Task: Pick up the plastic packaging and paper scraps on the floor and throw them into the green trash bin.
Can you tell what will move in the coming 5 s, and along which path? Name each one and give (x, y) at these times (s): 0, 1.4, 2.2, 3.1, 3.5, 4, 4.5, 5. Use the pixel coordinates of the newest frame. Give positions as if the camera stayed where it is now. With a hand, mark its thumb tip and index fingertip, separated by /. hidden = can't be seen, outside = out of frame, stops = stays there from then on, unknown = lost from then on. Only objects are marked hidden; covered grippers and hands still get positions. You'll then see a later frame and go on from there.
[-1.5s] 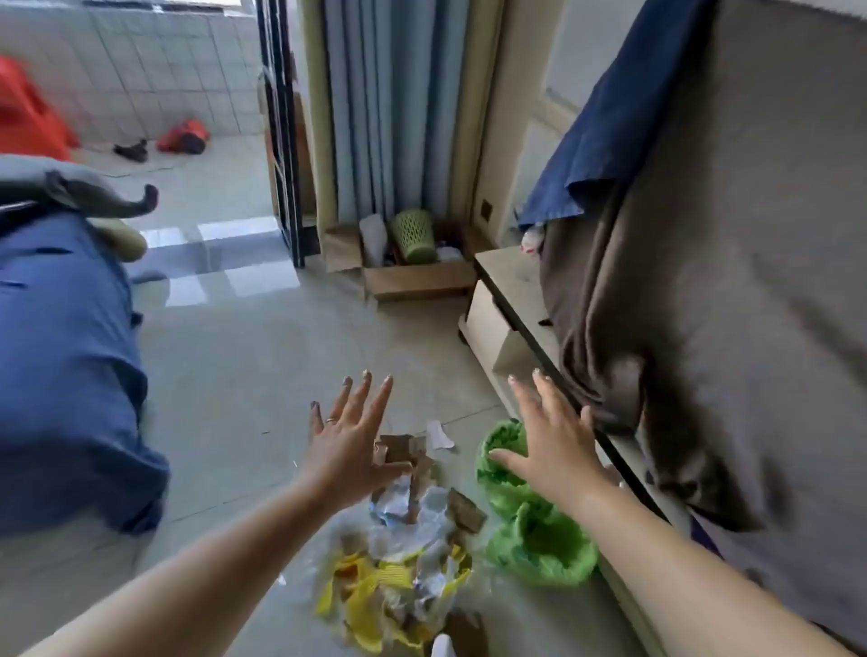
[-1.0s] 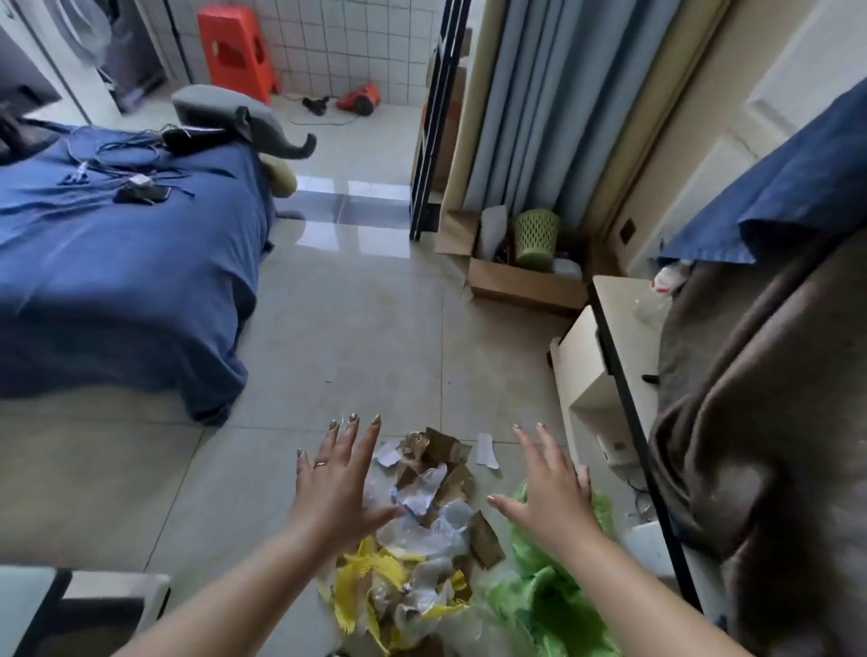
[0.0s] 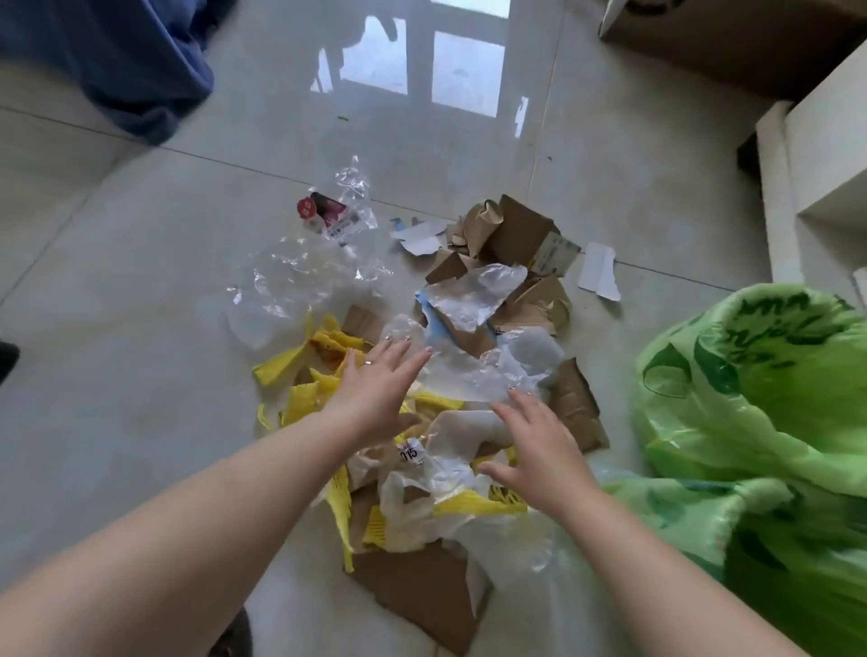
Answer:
white plastic wrapper: (474, 294) (484, 310) (498, 324) outside hidden hidden hidden hidden
crumpled translucent white plastic: (494, 363) (502, 370) (600, 368) outside (789, 580) (824, 655) stops
left hand: (421, 415)/(429, 340) (477, 344)/(472, 312) (485, 316)/(486, 306) outside (769, 591)/(796, 528) (812, 643)/outside (484, 511)/(506, 415) (416, 517)/(485, 491)
right hand: (473, 460)/(490, 392) (484, 402)/(529, 354) (606, 384)/(613, 383) outside (757, 610)/(782, 542) (802, 656)/outside (547, 614)/(579, 496) (479, 575)/(535, 502)

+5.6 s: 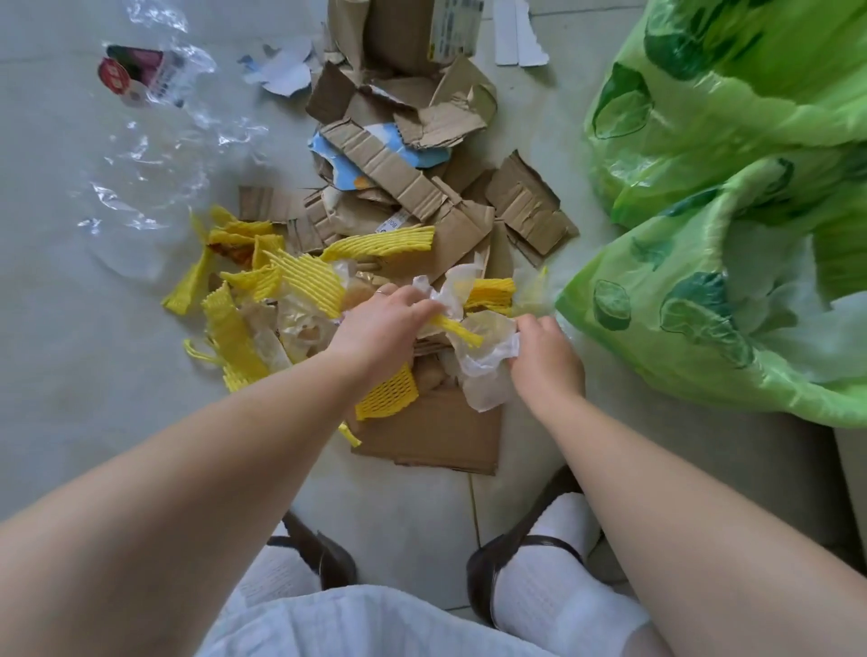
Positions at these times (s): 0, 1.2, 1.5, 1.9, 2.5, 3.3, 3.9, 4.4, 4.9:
bunch of white plastic and yellow foam netting: (440, 325) (261, 314) (257, 301) (233, 242) hidden outside (801, 244) (799, 314) (799, 314)
left hand: (405, 331)/(444, 297) (276, 337)/(238, 289) (244, 314)/(237, 282) (154, 251)/(136, 190) outside (787, 302)/outside (759, 320)/(777, 240) (650, 310)/(682, 220) outside
right hand: (522, 351)/(518, 334) (322, 335)/(314, 316) (339, 309)/(313, 300) (387, 253)/(360, 244) outside (836, 293)/outside (780, 290)/(813, 233) (845, 285)/outside (168, 142)/outside

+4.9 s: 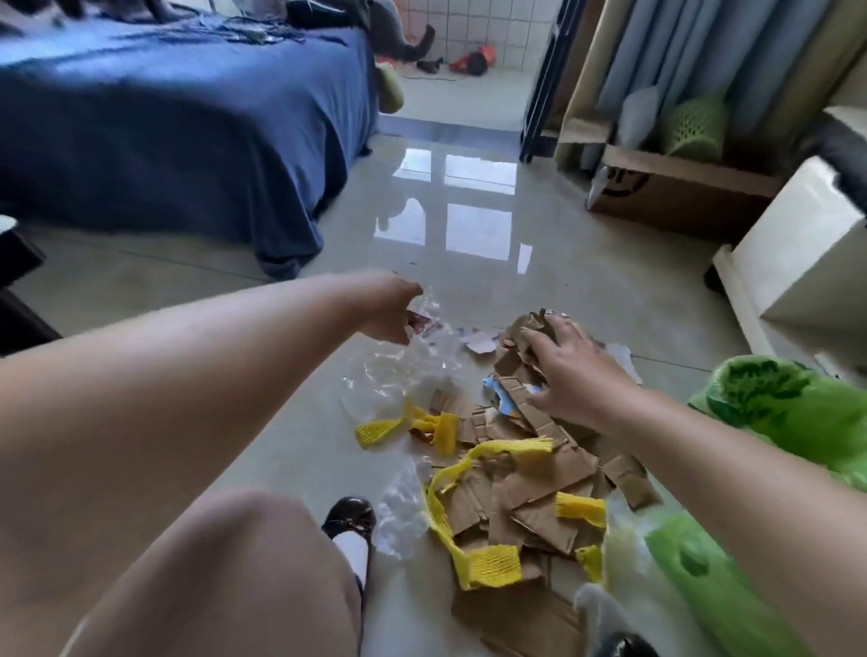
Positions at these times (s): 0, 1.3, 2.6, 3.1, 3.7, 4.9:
clear plastic bag with red label: (406, 355) (410, 362) outside (863, 525) (808, 526) (854, 618)
left hand: (409, 336)/(417, 286) (401, 381)/(428, 330) (809, 366)/outside outside (798, 606)/(817, 544) (532, 456)/(544, 394)
right hand: (524, 391)/(523, 320) (420, 379)/(427, 346) outside outside (820, 603)/(838, 547) (724, 495)/(715, 416)

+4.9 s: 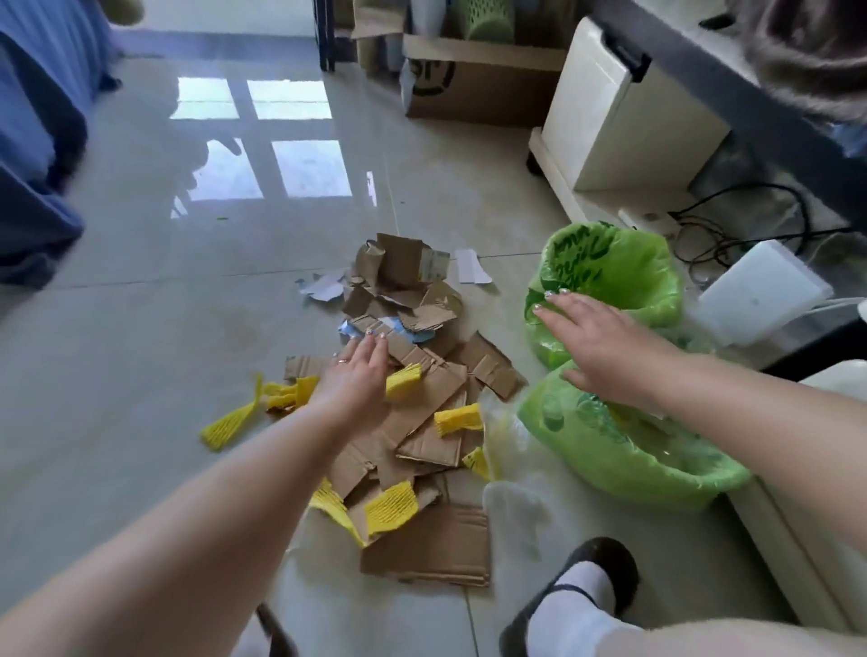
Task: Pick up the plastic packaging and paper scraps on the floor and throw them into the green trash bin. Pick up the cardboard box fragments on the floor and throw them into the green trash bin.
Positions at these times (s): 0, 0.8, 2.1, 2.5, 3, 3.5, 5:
plain brown cardboard strip: (400, 347) (409, 349) (426, 321) (417, 287) (360, 302) (360, 314) (650, 223)
folded cardboard with torn label edge: (490, 366) (490, 366) (486, 379) (487, 381) (458, 328) (427, 368) (653, 214)
left hand: (388, 395)/(383, 326) (397, 351)/(416, 333) (421, 332)/(421, 320) (415, 301)/(411, 292) (364, 292)/(356, 296) (367, 310)/(356, 310) (660, 224)/(660, 190)
right hand: (558, 367)/(537, 295) (424, 378)/(470, 356) (478, 351)/(484, 346) (477, 349)/(484, 345) (467, 295)/(471, 299) (438, 334)/(441, 341) (662, 178)/(660, 179)

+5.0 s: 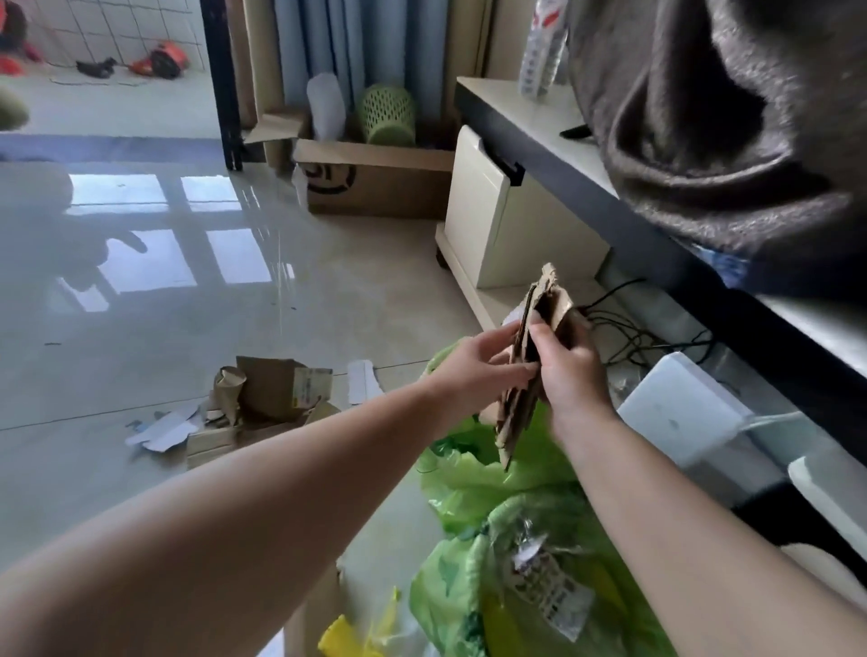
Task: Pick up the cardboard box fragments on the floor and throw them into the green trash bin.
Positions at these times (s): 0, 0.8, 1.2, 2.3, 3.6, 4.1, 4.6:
plain brown cardboard strip: (519, 373) (491, 394) hidden hidden hidden hidden hidden
folded cardboard with torn label edge: (535, 345) (507, 385) (486, 388) stops
large cardboard piece with white shipping label: outside outside outside outside (180, 512) (151, 450) (211, 462)
narrow creased cardboard strip: hidden hidden hidden (273, 518) (315, 514) (326, 424) (324, 420)
left hand: (531, 373)/(531, 325) (504, 396)/(480, 362) (430, 423)/(415, 388) outside/(265, 572) (178, 485)/(184, 485) (134, 445)/(141, 444) (197, 458)/(194, 457)
right hand: (527, 315)/(526, 314) (495, 380)/(518, 374) (440, 395)/(457, 376) (300, 540)/(277, 507) (325, 520)/(335, 505) (337, 427)/(328, 438) (327, 424)/(332, 429)

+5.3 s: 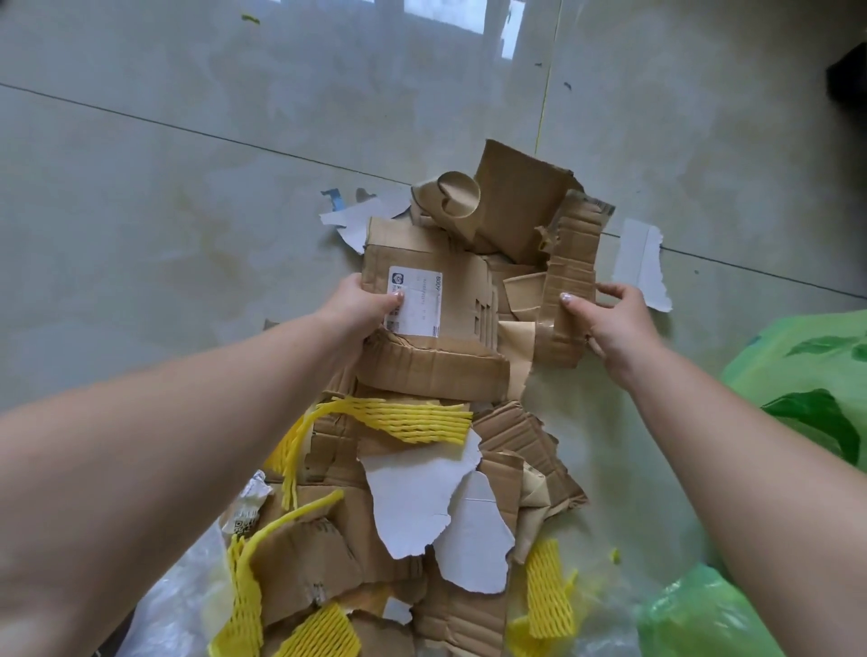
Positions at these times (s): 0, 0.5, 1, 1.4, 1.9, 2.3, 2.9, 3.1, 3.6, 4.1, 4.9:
large cardboard piece with white shipping label: (431, 314) (434, 305) hidden hidden hidden outside hidden hidden hidden hidden hidden
narrow creased cardboard strip: (572, 278) (633, 319) hidden hidden hidden hidden hidden hidden hidden hidden hidden
ribbed cardboard fragment: (378, 426) (378, 426) (378, 426) (378, 426) (378, 426) (378, 426) (378, 426) (378, 426) (378, 426) (393, 380) (407, 367)
dark corrugated cardboard scrap: (528, 451) (528, 451) (528, 451) (528, 451) (528, 451) (528, 451) (528, 451) (528, 451) (528, 451) (516, 443) (512, 442)
left hand: (404, 294)/(394, 286) (406, 281)/(401, 267) (795, 240)/(845, 175) unknown
right hand: (554, 294)/(590, 285) (611, 322)/(622, 316) outside unknown

